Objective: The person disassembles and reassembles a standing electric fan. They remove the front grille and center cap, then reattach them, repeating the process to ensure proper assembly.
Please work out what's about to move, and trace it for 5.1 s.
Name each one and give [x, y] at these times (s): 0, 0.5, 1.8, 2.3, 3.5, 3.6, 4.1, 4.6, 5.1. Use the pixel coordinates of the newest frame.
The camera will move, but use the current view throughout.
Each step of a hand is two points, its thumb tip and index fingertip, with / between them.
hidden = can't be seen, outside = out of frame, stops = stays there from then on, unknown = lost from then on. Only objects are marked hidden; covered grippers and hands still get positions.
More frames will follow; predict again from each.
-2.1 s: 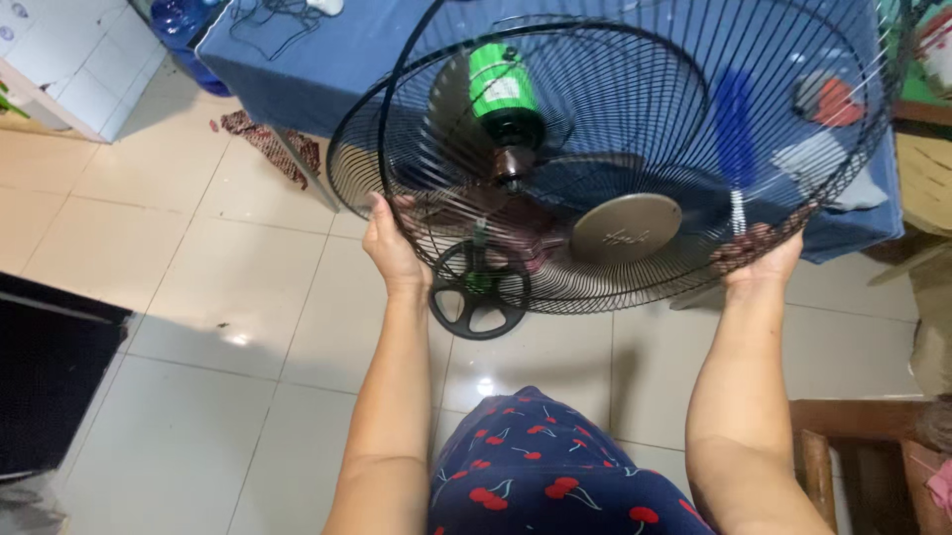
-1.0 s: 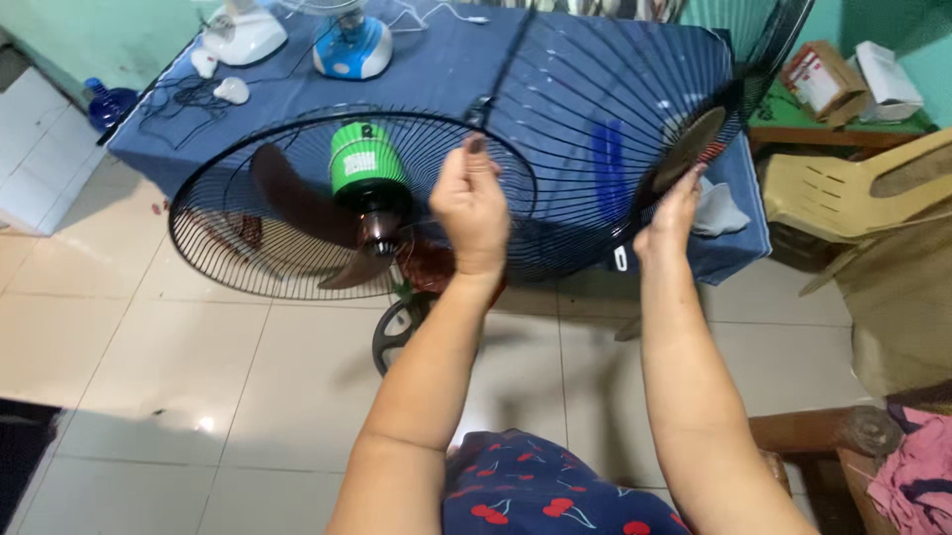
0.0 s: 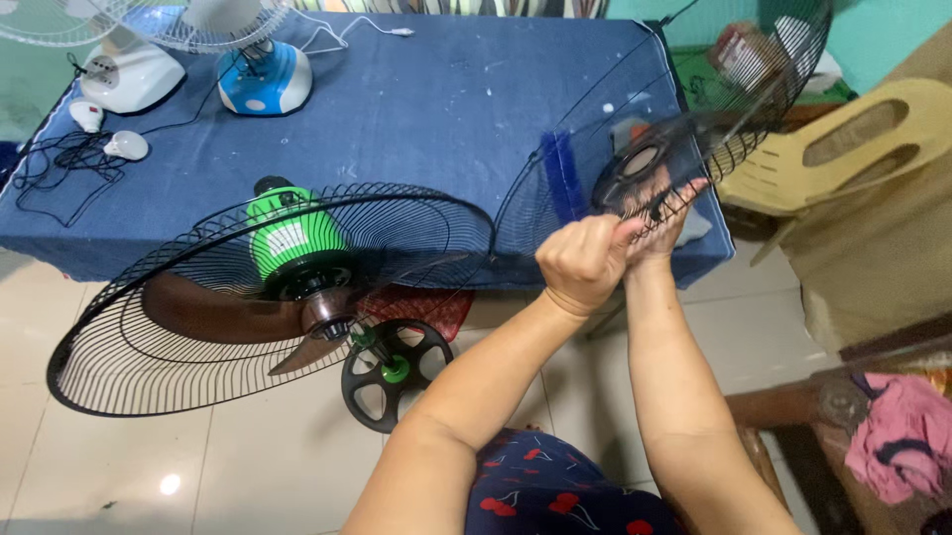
black wire front fan grille: [662, 134] [598, 126] [544, 169] [543, 171] [546, 163] [549, 166] [540, 155] stops
round bronze center cap: [640, 160] [587, 141] [538, 173] [537, 172] [538, 168] [539, 169] [531, 161] stops
left hand: [639, 219]/[614, 228] [662, 202]/[644, 202] [565, 232]/[529, 190] [561, 233]/[523, 175] [551, 260]/[552, 251] [555, 260]/[554, 257] [566, 235]/[565, 238] stops
right hand: [707, 181]/[664, 144] [654, 163]/[617, 159] [562, 193]/[568, 174] [544, 163]/[561, 162] [526, 190]/[530, 184] [524, 194]/[528, 184] [519, 201]/[526, 177] stops

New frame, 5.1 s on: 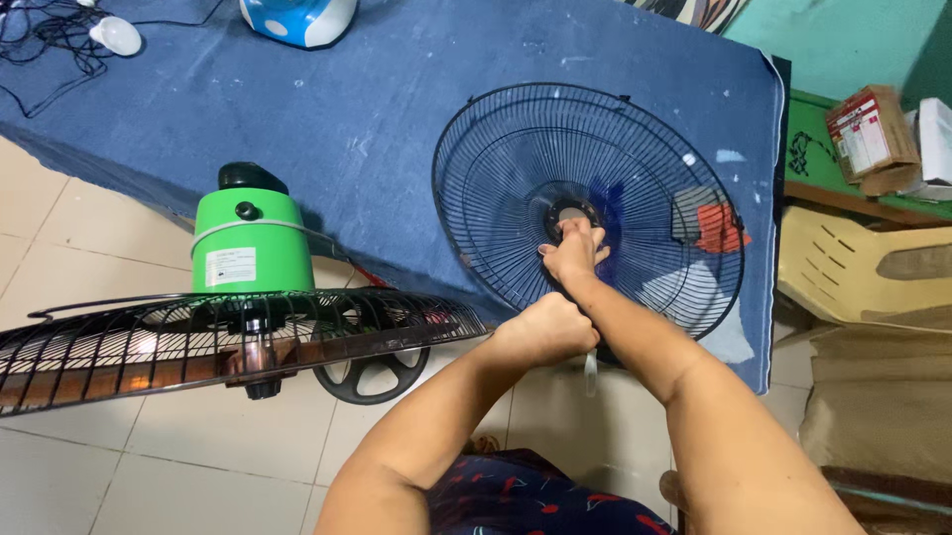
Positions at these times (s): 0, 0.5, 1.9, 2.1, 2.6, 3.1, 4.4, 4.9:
round bronze center cap: [571, 217] [569, 219] [564, 214] [561, 213] [559, 214] [556, 213] [539, 234] [539, 234]
left hand: [577, 339]/[574, 343] [578, 340]/[572, 340] [561, 327]/[561, 327] [562, 327]/[559, 329] [554, 332]/[549, 336] [557, 328]/[555, 329] [541, 325]/[541, 322] [538, 324]/[538, 318]
right hand: [538, 248]/[557, 227] [541, 253]/[557, 234] [583, 205]/[597, 209] [573, 203]/[590, 206] [578, 201]/[591, 206] [545, 216]/[553, 213] [687, 274]/[634, 255] [602, 280]/[591, 298]

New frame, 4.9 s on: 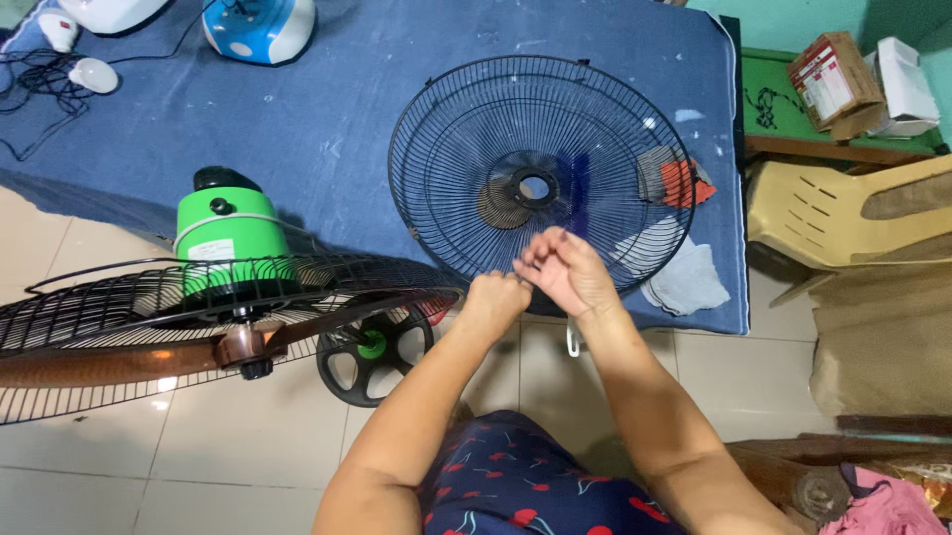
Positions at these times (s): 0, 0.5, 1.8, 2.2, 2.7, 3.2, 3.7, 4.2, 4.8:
black wire front fan grille: [538, 184] [546, 198] [643, 35] [505, 102] [391, 188] [368, 207] [457, 271] [380, 290] [419, 292]
left hand: [516, 292]/[515, 287] [512, 302]/[518, 293] [523, 174]/[471, 180] [340, 267]/[304, 247] [15, 438]/[51, 406] outside outside outside [71, 473]/[128, 467]
right hand: [564, 237]/[557, 256] [562, 310]/[561, 298] [616, 158]/[597, 130] [625, 211]/[631, 162] [706, 306]/[649, 223] [721, 293]/[637, 261] [687, 341]/[609, 321] [623, 303]/[562, 278] [610, 341]/[555, 313]

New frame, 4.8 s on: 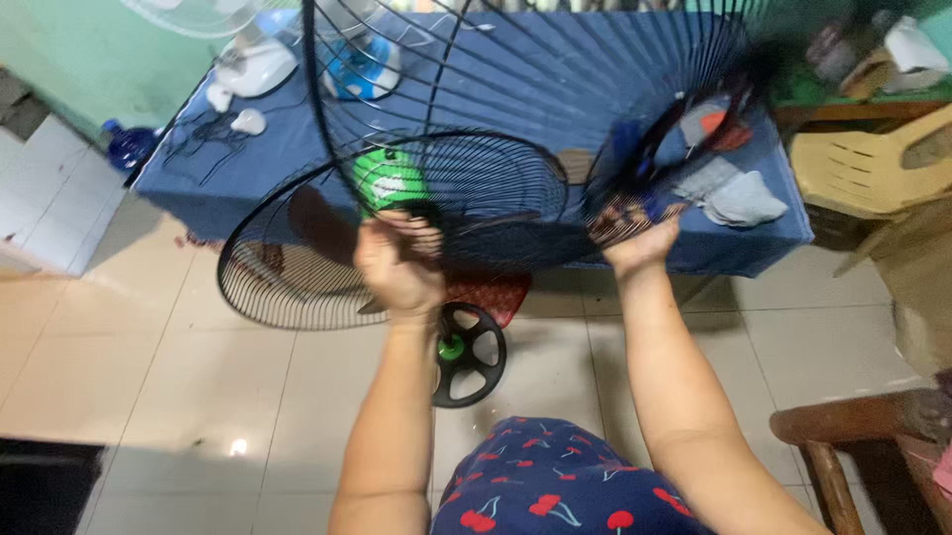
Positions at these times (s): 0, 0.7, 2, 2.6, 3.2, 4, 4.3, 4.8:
black wire front fan grille: [558, 111] [678, 248] [686, 206] [759, 116] [657, 76] [564, 129] [562, 123] [566, 109]
left hand: [368, 223]/[395, 225] [521, 152]/[523, 183] [515, 146]/[511, 120] [685, 116]/[637, 75] [657, 170]/[643, 129] [572, 201]/[578, 165] [575, 208]/[576, 160] [574, 198]/[573, 152]
right hand: [681, 182]/[638, 160] [741, 312]/[711, 288] [688, 311]/[665, 295] [756, 252]/[739, 218] [713, 226]/[688, 227] [644, 198]/[621, 202] [624, 184]/[610, 187] [559, 194]/[567, 171]

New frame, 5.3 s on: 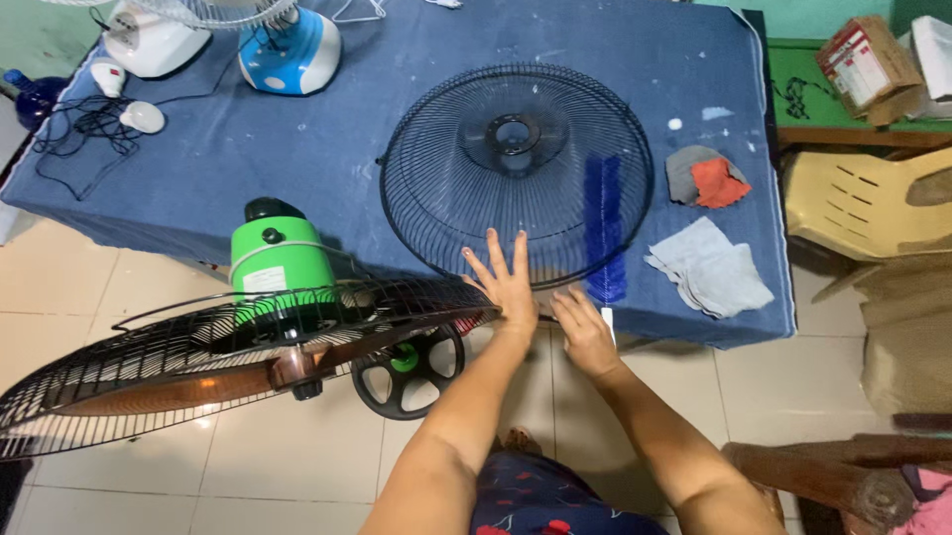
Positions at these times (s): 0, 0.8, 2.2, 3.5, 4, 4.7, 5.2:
round bronze center cap: [547, 229] [574, 257] [568, 225] [536, 174] [515, 146] [516, 138] [521, 138]
left hand: [518, 283]/[519, 233] [534, 307]/[526, 257] [538, 288]/[537, 292] [531, 197]/[507, 187] [524, 215]/[507, 189] stops
right hand: [570, 321]/[556, 300] [605, 242]/[593, 237] [593, 217]/[581, 208] [557, 178]/[568, 161] [530, 153]/[546, 137] [539, 141]/[543, 134] [541, 141]/[541, 140]

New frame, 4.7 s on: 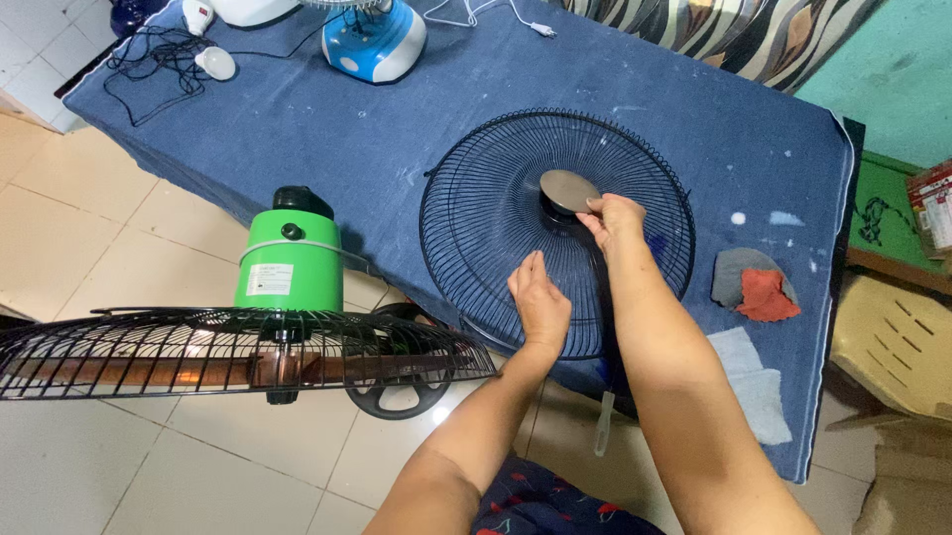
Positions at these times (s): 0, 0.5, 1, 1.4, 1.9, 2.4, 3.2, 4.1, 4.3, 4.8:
round bronze center cap: [570, 190] [574, 191] [568, 198] [567, 198] [563, 198] [557, 196] [551, 186] [560, 203] stops
left hand: [546, 283]/[539, 252] [548, 283]/[541, 253] [549, 285]/[541, 254] [551, 285]/[543, 255] [553, 289]/[545, 256] [562, 216]/[546, 199] [554, 204]/[545, 175] [562, 224]/[544, 189] [549, 231]/[526, 204] [479, 285]/[443, 305]
right hand: [592, 200]/[599, 193] [595, 200]/[596, 198] [586, 206]/[595, 214] [587, 212]/[612, 205] [551, 208]/[556, 178] [550, 210]/[562, 176] [559, 218]/[561, 175] [561, 223]/[571, 188] [559, 233]/[582, 203] [633, 280]/[675, 292]

